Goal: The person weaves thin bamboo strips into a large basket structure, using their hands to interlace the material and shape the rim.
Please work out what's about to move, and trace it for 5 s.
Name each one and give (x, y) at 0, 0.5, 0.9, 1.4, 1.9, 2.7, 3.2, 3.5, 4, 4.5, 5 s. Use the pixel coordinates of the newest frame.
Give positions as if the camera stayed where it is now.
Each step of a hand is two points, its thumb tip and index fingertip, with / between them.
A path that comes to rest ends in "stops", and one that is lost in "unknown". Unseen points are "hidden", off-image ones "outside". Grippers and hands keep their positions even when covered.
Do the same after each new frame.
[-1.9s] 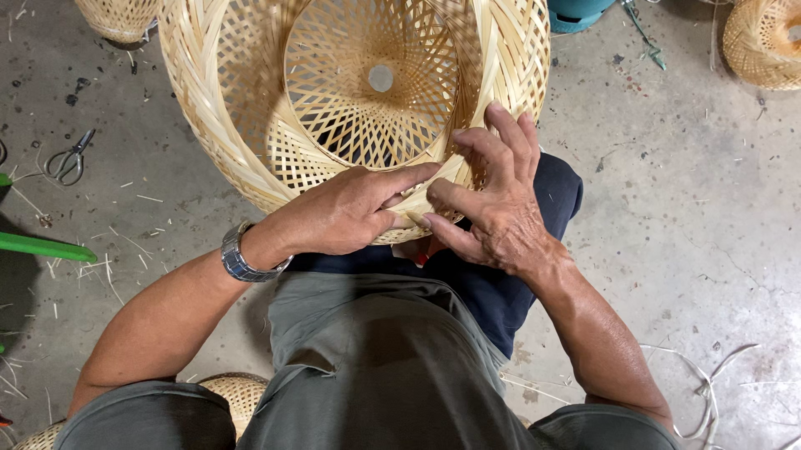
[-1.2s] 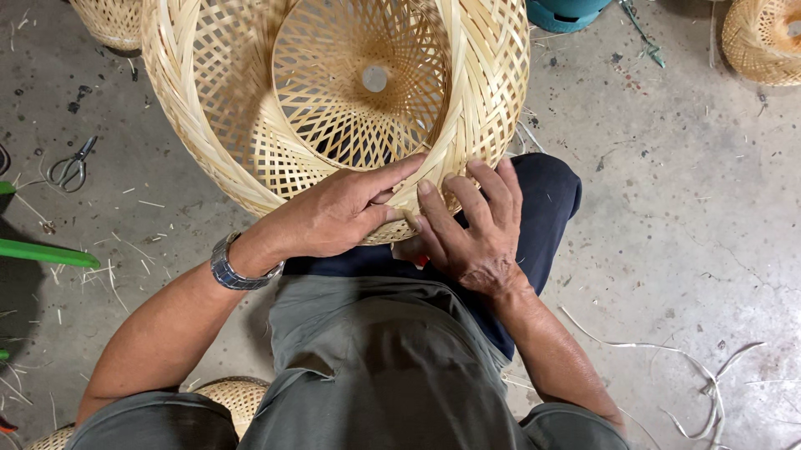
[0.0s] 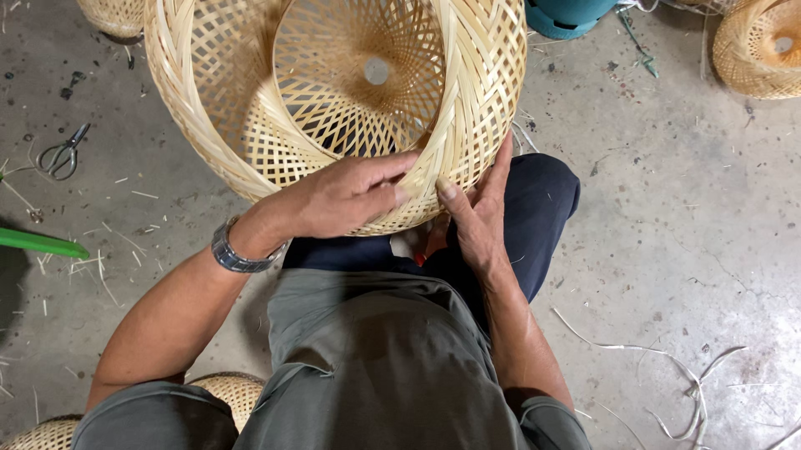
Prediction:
large woven bamboo basket: (335, 72) (338, 68) (335, 59) (359, 60) (396, 60) (444, 47) (434, 84) (458, 123) (458, 125) (444, 115) (445, 119)
left hand: (404, 193)/(431, 165) (425, 157)/(446, 130) (420, 182)/(438, 135) (430, 208)/(443, 160) (314, 167)/(151, 115) (349, 165)/(241, 66) (336, 147)/(235, 51) (360, 168)/(278, 36) (441, 128)/outside (399, 122)/outside (401, 128)/outside
right hand: (440, 184)/(506, 127) (438, 177)/(509, 124) (449, 178)/(506, 124) (462, 167)/(539, 113) (482, 165)/(534, 115) (579, 113)/(646, 38) (590, 119)/(644, 39) (562, 131)/(612, 33) (566, 138)/(615, 26) (546, 131)/(600, 20) (535, 147)/(600, 17)

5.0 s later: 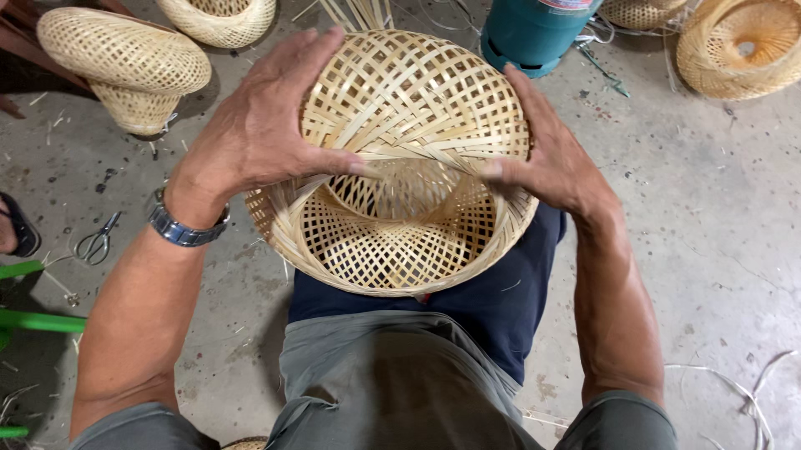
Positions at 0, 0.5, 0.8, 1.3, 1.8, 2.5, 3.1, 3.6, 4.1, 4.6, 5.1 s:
large woven bamboo basket: (396, 165) (407, 149) (378, 106) (259, 120) (258, 141) (260, 145) (263, 141) (254, 141) (262, 146) stops
left hand: (356, 177)/(328, 32) (398, 241)/(394, 196) (343, 118)/(374, 77) (344, 131)/(346, 77) (356, 187)/(326, 115) (370, 216)/(369, 168) (376, 219)/(374, 170) (366, 209)/(360, 157) (347, 200)/(359, 159) (351, 206)/(362, 163) (356, 207)/(367, 167)
right hand: (479, 179)/(516, 65) (481, 170)/(580, 49) (448, 175)/(572, 108) (373, 274)/(419, 195) (398, 264)/(417, 214) (398, 201)/(407, 196) (419, 187)/(428, 192) (421, 326)/(411, 304) (393, 238)/(395, 211) (376, 229)/(379, 200) (374, 221)/(379, 196)

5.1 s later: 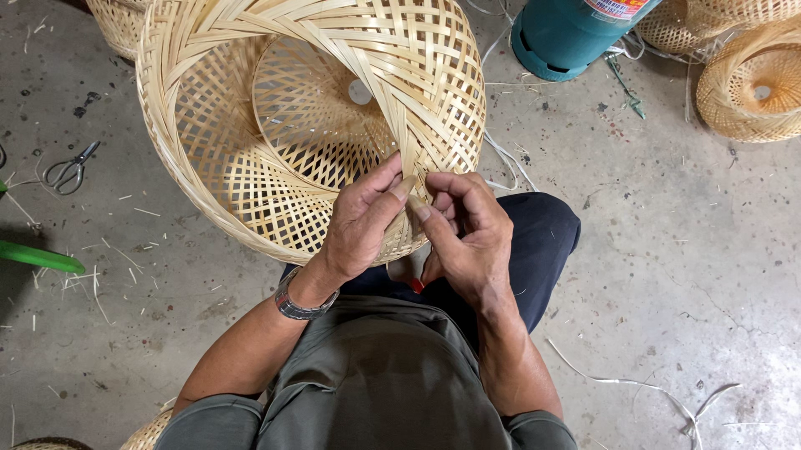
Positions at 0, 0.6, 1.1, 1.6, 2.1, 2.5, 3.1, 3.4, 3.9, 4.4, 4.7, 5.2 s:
large woven bamboo basket: (310, 106) (316, 105) (319, 106) (380, 99) (411, 114) (410, 116) (424, 120) (423, 120) (426, 122) (424, 122) (421, 121) (418, 118)
left hand: (401, 190)/(415, 149) (400, 197)/(414, 160) (403, 198)/(417, 157) (406, 207)/(429, 156) (414, 225)/(417, 137) (406, 233)/(417, 157) (413, 227)/(426, 176) (412, 232)/(424, 178) (412, 233)/(429, 189) stops
right hand: (418, 208)/(428, 182) (416, 212)/(432, 184) (418, 216)/(428, 188) (421, 255)/(430, 202) (453, 272)/(430, 216) (445, 284)/(431, 218) (441, 248)/(445, 221) (439, 254)/(441, 226) (442, 242)/(436, 222) (445, 251)/(434, 222) (444, 235)/(446, 211) (472, 231)/(461, 206)

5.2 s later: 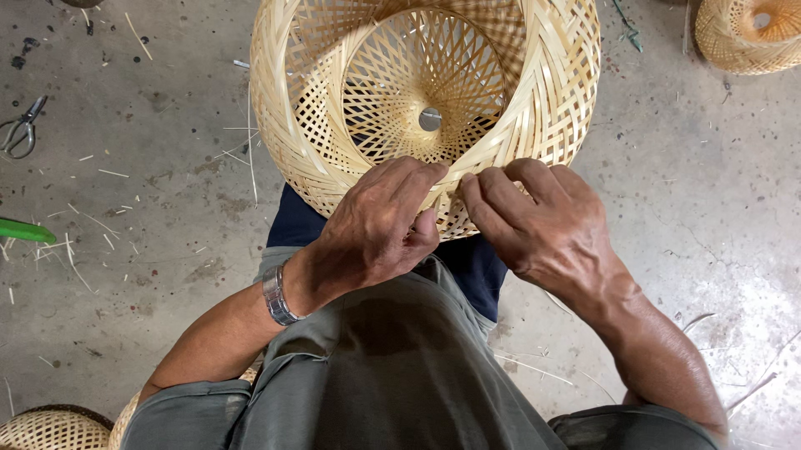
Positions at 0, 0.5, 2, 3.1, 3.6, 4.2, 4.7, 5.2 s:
large woven bamboo basket: (424, 75) (425, 76) (436, 80) (443, 95) (374, 54) (347, 62) (328, 80) (315, 60)
left hand: (424, 212)/(441, 164) (421, 212)/(441, 166) (435, 194)/(438, 148) (428, 164)/(432, 158) (422, 120)/(428, 107) (417, 112)/(422, 94) (423, 122)/(439, 105) (343, 84)/(397, 60)
right hand: (485, 205)/(473, 178) (489, 216)/(468, 183) (467, 212)/(468, 184) (481, 235)/(559, 160) (462, 162)/(523, 79) (457, 162)/(522, 74) (453, 179)/(502, 76) (428, 171)/(497, 68)

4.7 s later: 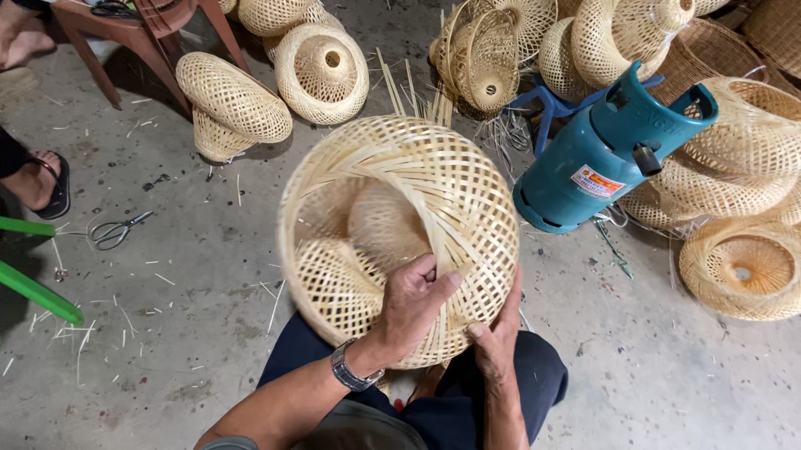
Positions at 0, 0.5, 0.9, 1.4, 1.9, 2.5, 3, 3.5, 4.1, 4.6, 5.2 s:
large woven bamboo basket: (399, 241) (395, 229) (396, 231) (389, 235) (396, 236) (384, 232) (390, 231) (391, 231) (390, 228) (391, 201) (377, 226)
left hand: (458, 276)/(469, 269) (413, 244)/(445, 238) (417, 247)/(449, 236) (441, 268)/(449, 241) (435, 275)/(451, 268) (391, 217)/(432, 198) (410, 225)/(434, 207) (417, 238)/(445, 225) (437, 255)/(453, 237) (448, 303)/(464, 292) (426, 229)/(445, 213)
right hand: (472, 323)/(513, 263) (454, 313)/(509, 257) (457, 315)/(513, 257) (437, 334)/(504, 279) (443, 318)/(503, 272) (435, 345)/(504, 291) (449, 305)/(490, 273) (435, 302)/(466, 279) (434, 306)/(466, 286) (479, 304)/(533, 236) (453, 299)/(477, 266)

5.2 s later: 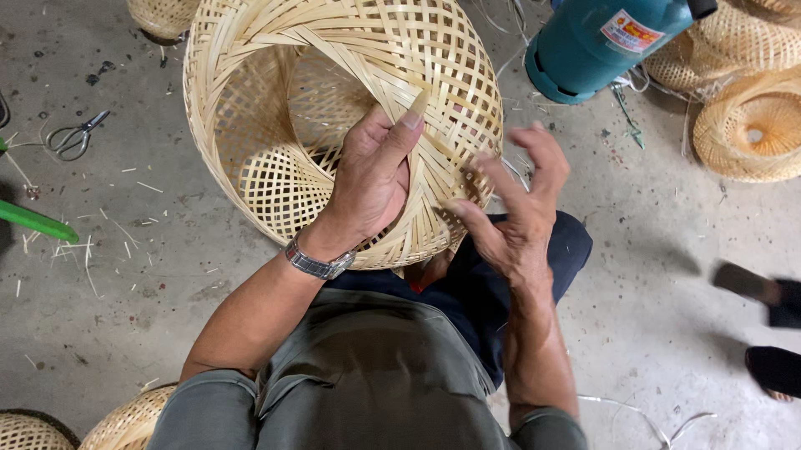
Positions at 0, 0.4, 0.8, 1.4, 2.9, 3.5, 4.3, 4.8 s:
large woven bamboo basket: (343, 120) (344, 123) (358, 137) (363, 139) (347, 97) (341, 148) (327, 130) (343, 133)
left hand: (409, 118)/(433, 93) (410, 129)/(435, 110) (384, 123)/(430, 103) (436, 167)/(465, 148) (406, 130)/(411, 65) (429, 234)/(416, 148) (414, 241)/(408, 160) (412, 249)/(412, 167)
right hand: (448, 204)/(476, 162) (428, 179)/(451, 173) (535, 146)/(541, 113) (460, 194)/(484, 149) (419, 268)/(493, 174) (445, 232)/(457, 215) (425, 253)/(428, 221) (432, 256)/(431, 230)

